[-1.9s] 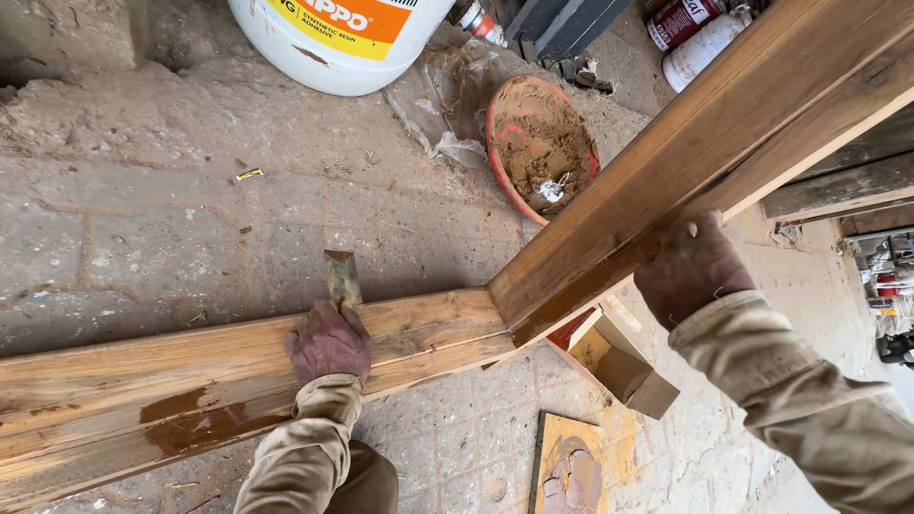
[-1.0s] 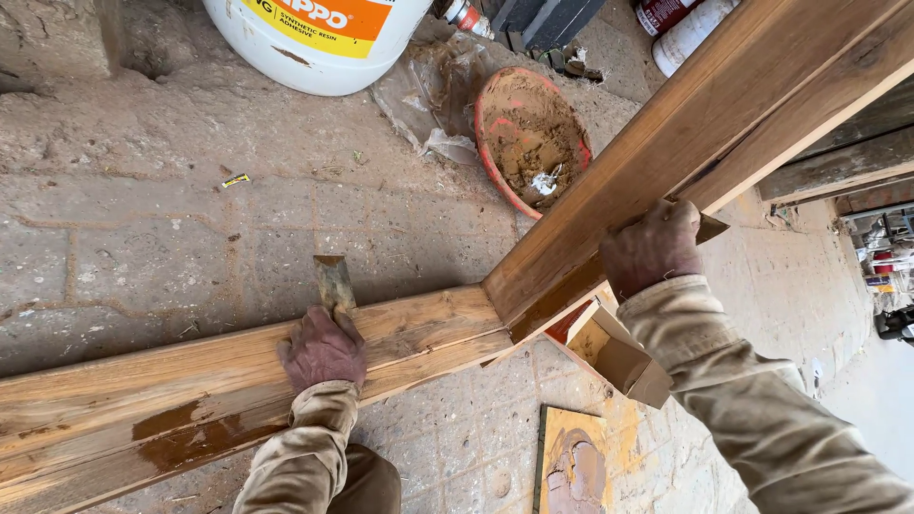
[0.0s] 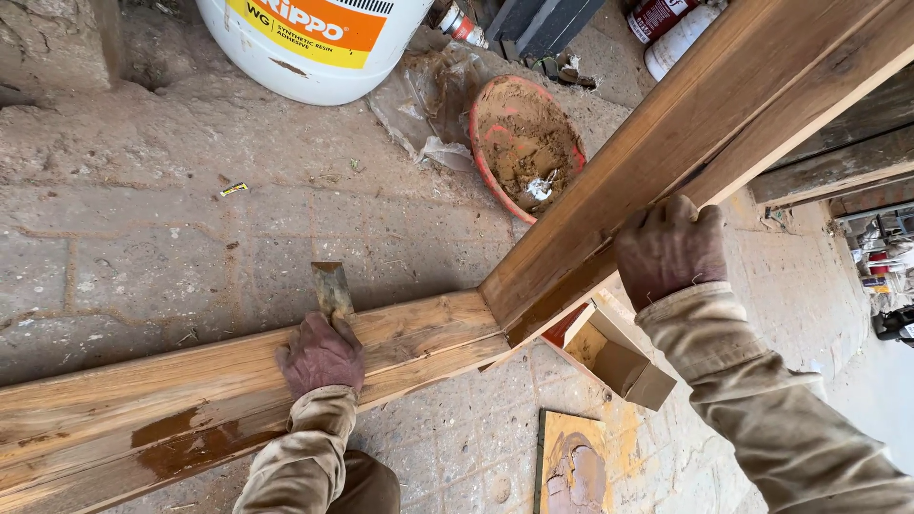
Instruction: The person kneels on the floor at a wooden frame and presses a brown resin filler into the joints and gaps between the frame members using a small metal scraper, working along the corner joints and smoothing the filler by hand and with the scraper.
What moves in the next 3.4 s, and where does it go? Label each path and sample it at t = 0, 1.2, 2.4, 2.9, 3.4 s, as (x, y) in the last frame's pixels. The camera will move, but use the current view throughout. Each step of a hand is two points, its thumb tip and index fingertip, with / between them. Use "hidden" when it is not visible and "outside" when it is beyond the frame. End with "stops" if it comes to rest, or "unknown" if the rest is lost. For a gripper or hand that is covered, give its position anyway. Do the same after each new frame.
flat metal scraper: (333, 290) (330, 288) hidden hidden (270, 273)
flat metal scraper: hidden (715, 279) (572, 486) (556, 487) (556, 504)
right hand: (643, 233)/(658, 245) (710, 287)/(717, 273) (588, 493)/(583, 485) (577, 493)/(567, 490) outside/(558, 506)

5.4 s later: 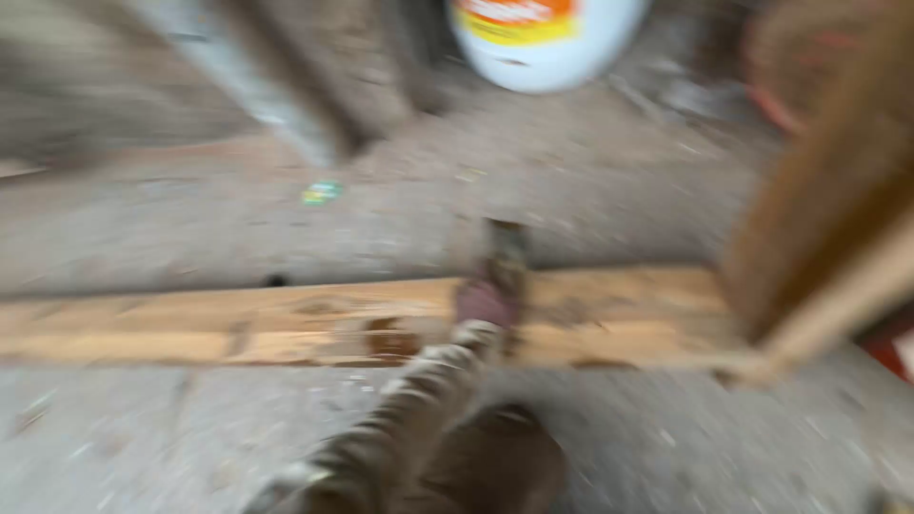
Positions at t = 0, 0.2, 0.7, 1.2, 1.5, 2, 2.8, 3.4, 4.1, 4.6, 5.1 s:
flat metal scraper: (506, 253) (427, 218) (548, 278) (563, 283) (578, 281) (584, 288) stops
left hand: (519, 301)/(498, 298) (432, 255)/(401, 250) (534, 296)/(516, 293) (561, 304)/(542, 310) (575, 302)/(566, 310) (584, 309)/(576, 318) stops
right hand: (614, 325)/(612, 321) (777, 502)/(778, 502) outside outside outside outside outside outside outside outside outside

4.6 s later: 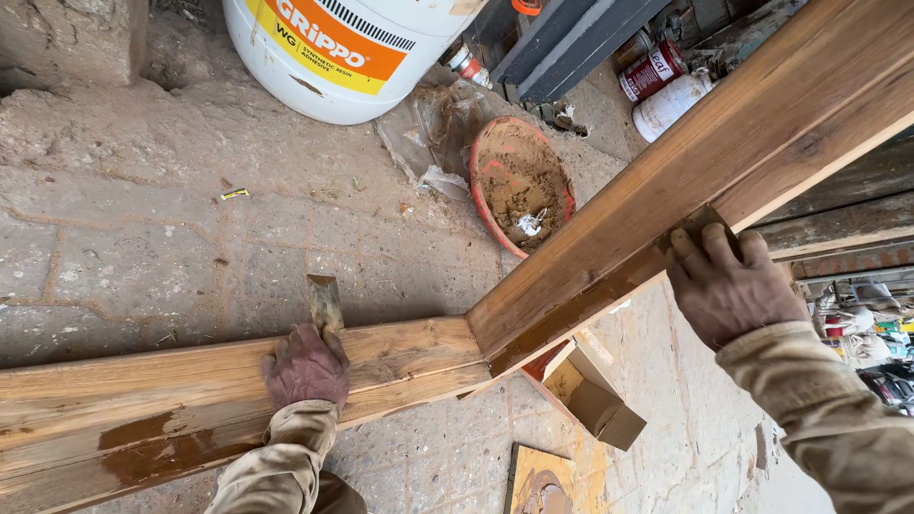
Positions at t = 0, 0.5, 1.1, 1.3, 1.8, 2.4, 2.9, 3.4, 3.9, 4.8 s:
flat metal scraper: (697, 233) (708, 241) (722, 251) (727, 254) (678, 253) (684, 241) (683, 255) (705, 223) (681, 230) hidden
right hand: (687, 279)/(679, 250) (657, 280)/(675, 280) (641, 283)/(662, 285) (665, 323)/(682, 319) (679, 304)/(653, 263) (681, 289)/(672, 256) (668, 300)/(686, 282) (689, 245)/(712, 265) (656, 255)/(672, 262) (605, 269)/(622, 276)

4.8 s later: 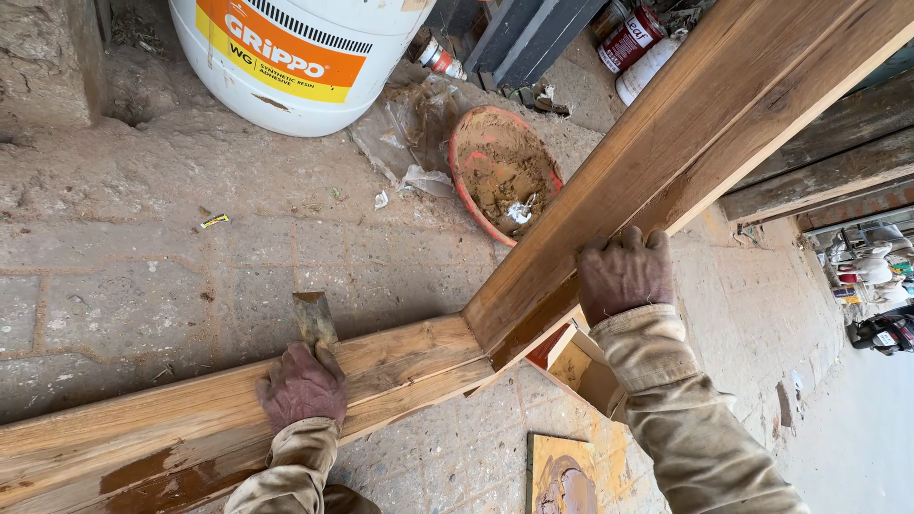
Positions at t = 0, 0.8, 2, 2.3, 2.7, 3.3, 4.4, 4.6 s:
flat metal scraper: hidden (747, 245) (730, 179) (706, 234) (698, 194) (704, 232) (717, 231) (748, 228)
right hand: (588, 263)/(606, 268) (762, 242)/(760, 226) (731, 245)/(732, 221) (729, 257)/(745, 233) (678, 224)/(703, 236) (632, 245)/(648, 260) (722, 250)/(726, 231) (750, 232)/(754, 236)

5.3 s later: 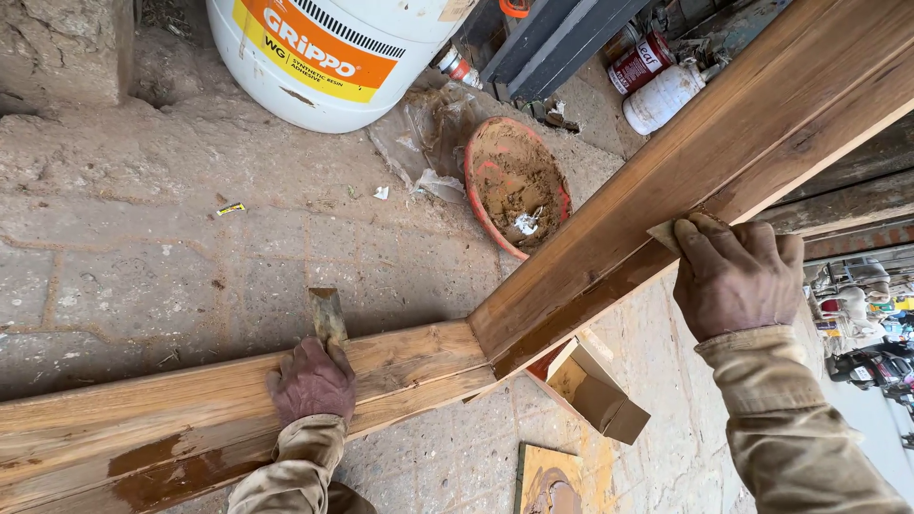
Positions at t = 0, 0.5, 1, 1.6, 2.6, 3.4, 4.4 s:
flat metal scraper: (674, 234) (660, 239) (643, 243) (625, 250) (708, 217) (642, 258) (661, 237)
right hand: (680, 240)/(682, 228) (670, 244)/(674, 233) (654, 249)/(654, 236) (637, 261)/(634, 249) (720, 221)/(718, 207) (652, 263)/(649, 250) (674, 241)/(677, 228)

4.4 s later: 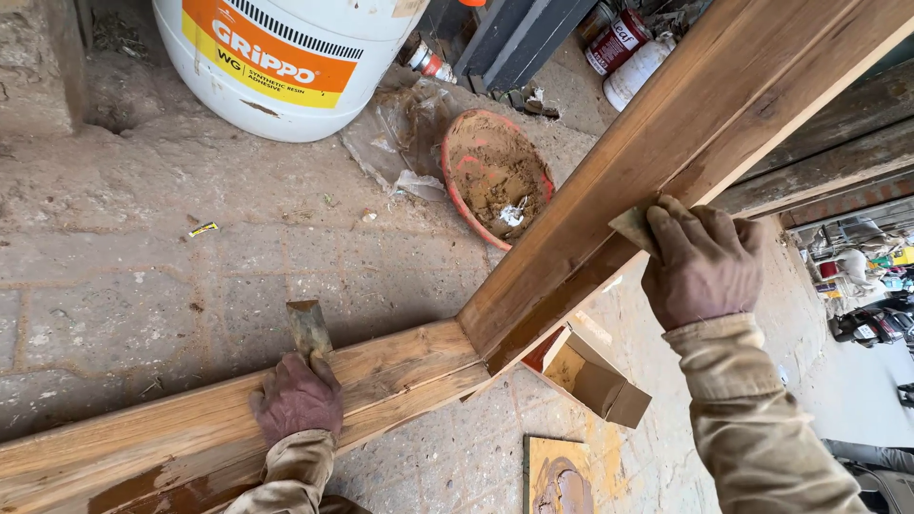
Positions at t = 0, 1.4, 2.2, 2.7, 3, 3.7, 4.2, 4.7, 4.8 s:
flat metal scraper: (638, 228) (591, 257) (653, 208) (640, 156) (616, 170) (792, 175) (804, 135) (805, 113) (801, 116)
left hand: (319, 361)/(306, 374) (320, 357)/(304, 369) (318, 358)/(301, 364) (316, 354)/(298, 362) (316, 346)/(305, 356) (319, 349)/(304, 354) (328, 360)/(310, 369) stops
right hand: (651, 232)/(653, 219) (606, 268)/(604, 255) (662, 210)/(662, 194) (670, 169)/(661, 145) (640, 178)/(640, 175) (802, 182)/(789, 167) (798, 171)/(790, 122) (791, 169)/(818, 156) (786, 176)/(814, 172)

